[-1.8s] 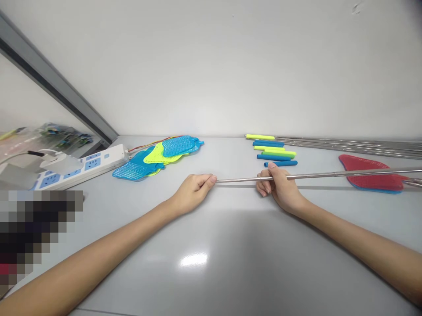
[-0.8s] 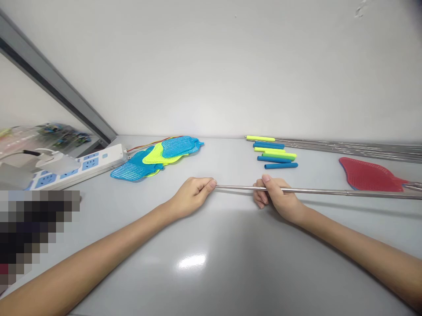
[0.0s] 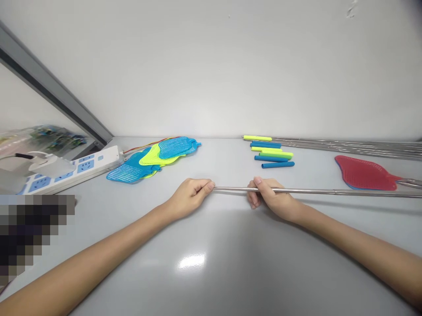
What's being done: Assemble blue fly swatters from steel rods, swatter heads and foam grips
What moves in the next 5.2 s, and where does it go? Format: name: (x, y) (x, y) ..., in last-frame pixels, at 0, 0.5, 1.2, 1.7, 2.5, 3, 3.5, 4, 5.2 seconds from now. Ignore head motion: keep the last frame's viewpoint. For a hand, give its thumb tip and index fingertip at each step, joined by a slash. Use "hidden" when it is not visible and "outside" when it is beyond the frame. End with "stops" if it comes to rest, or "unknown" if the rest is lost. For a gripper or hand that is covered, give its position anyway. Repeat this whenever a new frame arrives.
long steel rod: (320, 191) (321, 190) (319, 179) (319, 166) (319, 171) (322, 181) (323, 185) (325, 189) (325, 182)
left hand: (214, 186)/(200, 197) (213, 182)/(206, 196) (215, 184)/(216, 183) (216, 186)/(216, 196) (212, 186)/(208, 196) (213, 188)/(205, 200) (214, 189)/(205, 201) (217, 193)/(207, 203) (220, 193)/(212, 202)
right hand: (255, 178)/(257, 206) (255, 176)/(254, 204) (259, 171)/(260, 191) (270, 162)/(273, 186) (257, 168)/(262, 194) (255, 177)/(258, 204) (255, 179)/(255, 206) (252, 183)/(254, 209) (250, 181)/(252, 201)

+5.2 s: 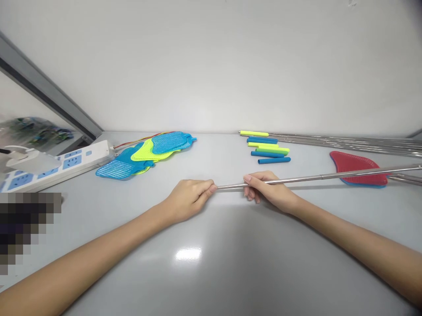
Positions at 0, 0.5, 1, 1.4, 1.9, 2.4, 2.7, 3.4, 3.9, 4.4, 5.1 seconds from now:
long steel rod: (319, 176) (317, 181) (329, 174) (321, 174) (329, 175) (327, 175) (332, 171) (321, 167) (319, 168) (323, 166) (324, 166)
right hand: (246, 176)/(247, 196) (245, 180)/(251, 199) (244, 176)/(244, 193) (242, 173)/(242, 189) (242, 176)/(244, 195) (243, 175)/(243, 193) (244, 173)/(246, 192) (243, 171)/(246, 189) (245, 172)/(246, 190) (267, 161)/(269, 183) (269, 159)/(271, 183)

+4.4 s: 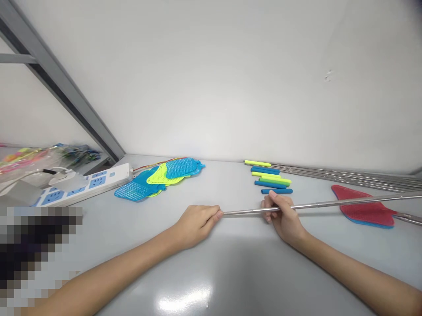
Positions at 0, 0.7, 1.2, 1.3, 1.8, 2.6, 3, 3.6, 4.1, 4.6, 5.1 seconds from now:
long steel rod: (324, 204) (325, 204) (328, 210) (330, 211) (330, 210) (334, 203) (334, 202) (332, 201) (340, 204) (334, 203) (336, 203)
right hand: (272, 193)/(274, 216) (273, 192)/(276, 216) (267, 197)/(270, 224) (266, 198)/(267, 225) (266, 196)/(265, 224) (265, 196)/(265, 220) (265, 196)/(265, 220) (265, 196)/(265, 220) (266, 194)/(265, 217) (267, 197)/(267, 221) (265, 195)/(264, 217)

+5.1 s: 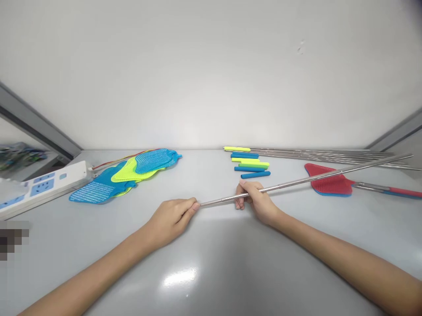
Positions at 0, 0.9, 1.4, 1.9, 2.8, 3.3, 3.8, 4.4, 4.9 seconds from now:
long steel rod: (303, 181) (316, 197) (310, 200) (323, 216) (326, 219) (326, 219) (336, 223) (325, 216) (316, 199)
left hand: (197, 207)/(189, 218) (197, 207)/(192, 215) (201, 218)/(195, 229) (201, 226)/(190, 242) (203, 229)/(196, 244) (205, 232)/(198, 247) (206, 237)/(199, 254) (208, 234)/(204, 250) (213, 241)/(204, 253)
right hand: (241, 181)/(241, 202) (246, 188)/(248, 201) (253, 187)/(252, 200) (253, 201)/(258, 231) (251, 203)/(255, 235) (250, 206)/(255, 237) (247, 212)/(255, 244) (245, 208)/(245, 237) (268, 185)/(273, 213)

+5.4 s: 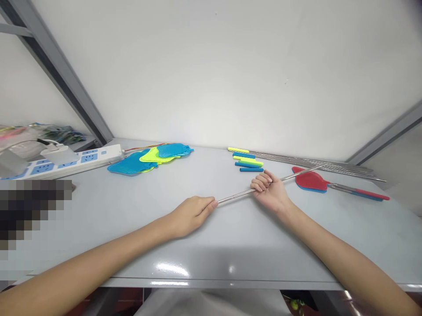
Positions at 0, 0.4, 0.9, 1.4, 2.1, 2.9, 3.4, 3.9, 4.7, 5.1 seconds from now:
long steel rod: (280, 180) (282, 185) (283, 184) (287, 182) (285, 180) (283, 183) (277, 188) (275, 190) (281, 189) (281, 191)
right hand: (263, 172)/(271, 183) (265, 176)/(273, 190) (264, 176)/(271, 191) (266, 175)/(272, 191) (262, 174)/(267, 190) (258, 177)/(260, 192) (253, 180)/(257, 192) (249, 184)/(253, 191) (251, 182)/(252, 192) (249, 184)/(250, 193)

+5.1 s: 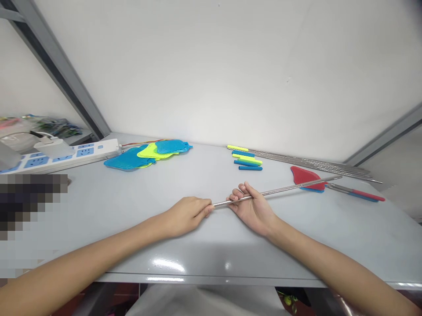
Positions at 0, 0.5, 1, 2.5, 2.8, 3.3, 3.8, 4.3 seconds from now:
long steel rod: (278, 190) (278, 192) (275, 186) (294, 177) stops
left hand: (214, 208)/(204, 218) (214, 208)/(204, 217) (217, 208)/(209, 216) (217, 212)/(211, 227) stops
right hand: (246, 183)/(247, 191) (246, 184)/(244, 192) (246, 179)/(248, 185) (266, 170)/(266, 189) (263, 173)/(264, 191) stops

